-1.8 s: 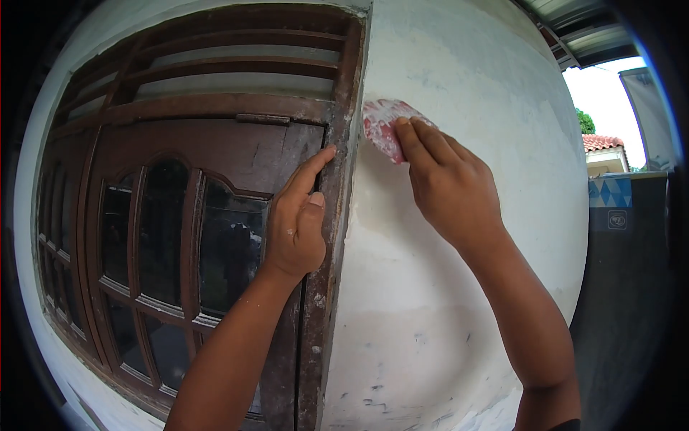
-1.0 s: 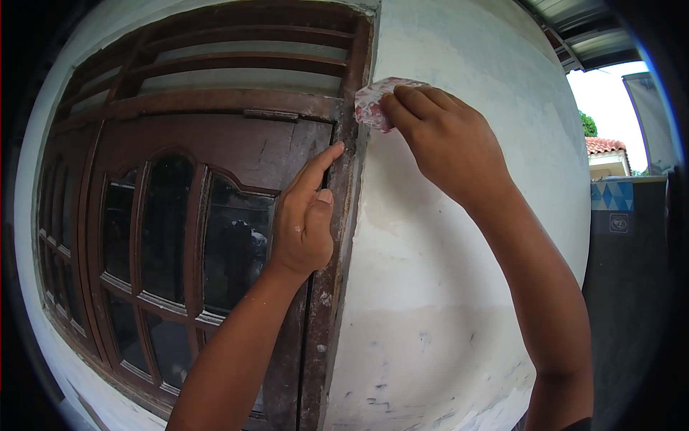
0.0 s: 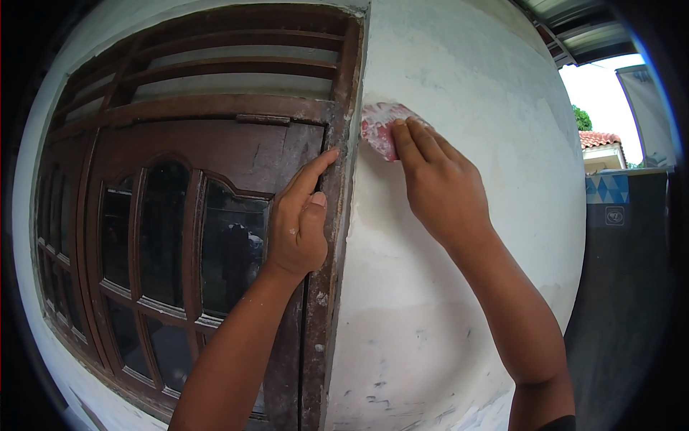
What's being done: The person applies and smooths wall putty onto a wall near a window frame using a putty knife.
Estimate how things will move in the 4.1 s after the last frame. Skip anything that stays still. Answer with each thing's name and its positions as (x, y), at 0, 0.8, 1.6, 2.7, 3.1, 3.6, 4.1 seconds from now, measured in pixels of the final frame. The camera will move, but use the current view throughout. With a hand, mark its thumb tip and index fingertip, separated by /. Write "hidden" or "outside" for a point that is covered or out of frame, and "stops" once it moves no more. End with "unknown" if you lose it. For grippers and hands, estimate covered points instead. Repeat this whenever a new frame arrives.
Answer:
red plastic putty scraper: (390, 129) (421, 245) outside outside outside outside outside
left hand: (316, 195)/(333, 155) (319, 205)/(334, 164) outside outside stops
right hand: (413, 168)/(407, 130) (437, 272)/(432, 238) outside outside outside outside outside

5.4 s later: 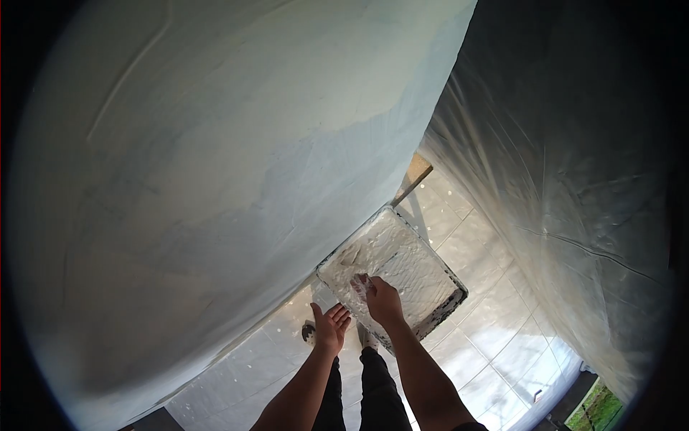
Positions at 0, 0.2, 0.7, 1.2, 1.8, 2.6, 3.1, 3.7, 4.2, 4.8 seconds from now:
red plastic putty scraper: (362, 284) (358, 289) (368, 278) (362, 281) (367, 282) (354, 286) (360, 287) (380, 298) (377, 384) hidden
left hand: (309, 301)/(342, 303) (309, 302)/(342, 304) (307, 304)/(342, 304) (307, 304)/(343, 303) (308, 304)/(343, 304) (308, 304)/(343, 304) (308, 304)/(343, 304) (302, 316)/(331, 308) outside/(234, 385) unknown
right hand: (370, 288)/(369, 283) (368, 289)/(369, 284) (374, 281)/(375, 276) (367, 286)/(367, 279) (373, 284)/(374, 279) (363, 288)/(362, 284) (369, 286)/(369, 281) (391, 298)/(384, 293) (411, 393)/(372, 354) unknown

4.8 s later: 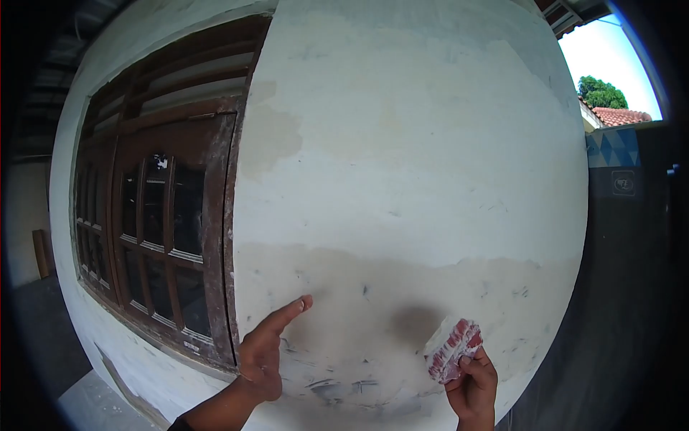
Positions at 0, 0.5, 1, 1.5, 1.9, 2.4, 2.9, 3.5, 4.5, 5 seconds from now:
red plastic putty scraper: (452, 350) (302, 125) (259, 95) (244, 94) (252, 121) (253, 100) (246, 94) (255, 93) (252, 144) (259, 133)
left hand: (238, 377)/(298, 302) (185, 136)/(226, 118) (196, 144)/(226, 118) (190, 146)/(222, 118) (190, 145)/(220, 118) unknown
right hand: (464, 361)/(458, 332) (316, 125)/(315, 116) (267, 90)/(274, 88) (259, 99)/(251, 88) (268, 141)/(253, 118) (268, 117)/(259, 97) (263, 113)/(252, 93) (272, 110)/(259, 91) (267, 160)/(252, 134) (272, 153)/(261, 129)

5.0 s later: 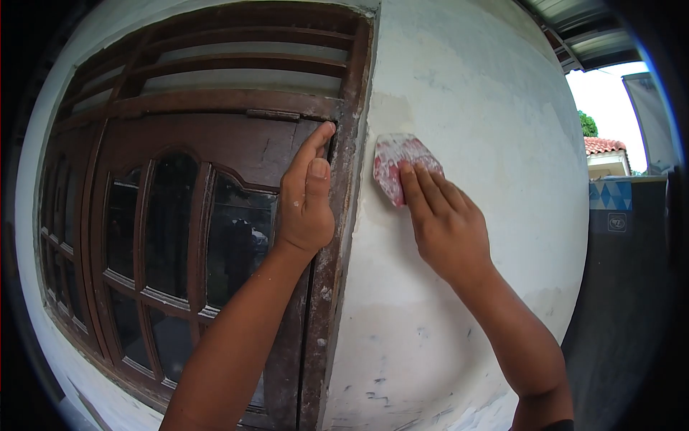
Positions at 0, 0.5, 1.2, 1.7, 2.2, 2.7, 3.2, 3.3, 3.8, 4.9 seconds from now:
red plastic putty scraper: (405, 166) (397, 124) (393, 165) (398, 146) (378, 103) (390, 120) (400, 136) (400, 136) (407, 156) (411, 192)
right hand: (423, 197)/(414, 163) (417, 159)/(408, 124) (414, 198)/(399, 164) (421, 179)/(407, 145) (413, 105)/(398, 90) (379, 108)/(363, 104) (434, 154)/(413, 124) (431, 160)/(413, 130) (432, 182)/(420, 149) (434, 221)/(426, 181)

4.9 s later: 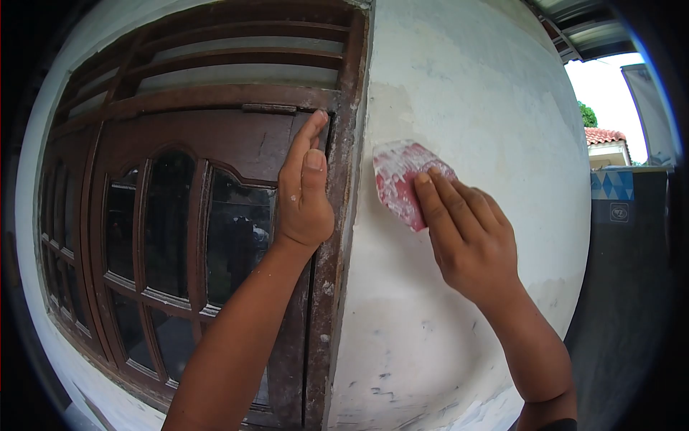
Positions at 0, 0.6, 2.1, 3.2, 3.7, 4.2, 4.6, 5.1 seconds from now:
red plastic putty scraper: (411, 182) (408, 112) (408, 228) (431, 186) (412, 262) (455, 392) outside outside
left hand: (306, 150)/(320, 116) (315, 152)/(324, 117) (321, 154)/(328, 121) (317, 154)/(330, 121) (328, 159)/(333, 123) outside/(350, 406) outside outside
right hand: (436, 212)/(426, 171) (430, 151)/(421, 112) (429, 251)/(419, 217) (445, 216)/(441, 181) (433, 287)/(425, 257) (464, 411)/(465, 396) outside outside

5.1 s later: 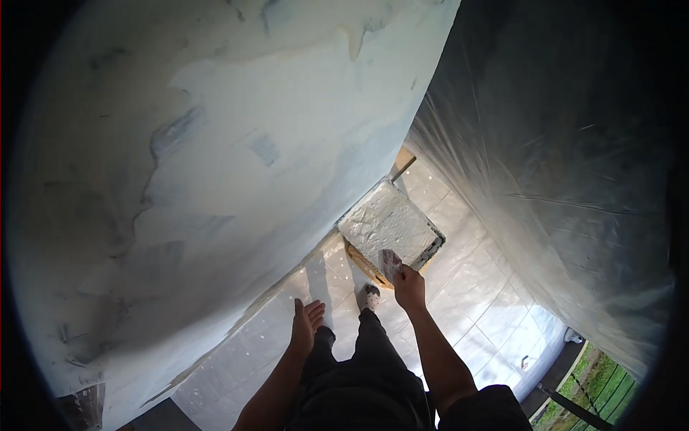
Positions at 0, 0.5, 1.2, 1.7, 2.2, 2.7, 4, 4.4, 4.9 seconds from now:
red plastic putty scraper: (391, 265) (359, 241) (357, 253) (388, 259) (380, 251) (363, 234) (388, 249) (341, 260) hidden
left hand: (294, 300)/(318, 304) (322, 247)/(347, 253) (324, 249)/(356, 251) (324, 246)/(355, 249) (325, 244)/(355, 250) (327, 244)/(356, 250) (298, 278)/(332, 254) (193, 380)/(221, 289) unknown
right hand: (395, 274)/(393, 273) (359, 255)/(360, 241) (357, 266)/(357, 252) (396, 256)/(396, 258) (387, 244)/(388, 248) (364, 226)/(368, 233) (402, 245)/(389, 239) (364, 262)/(345, 256) unknown

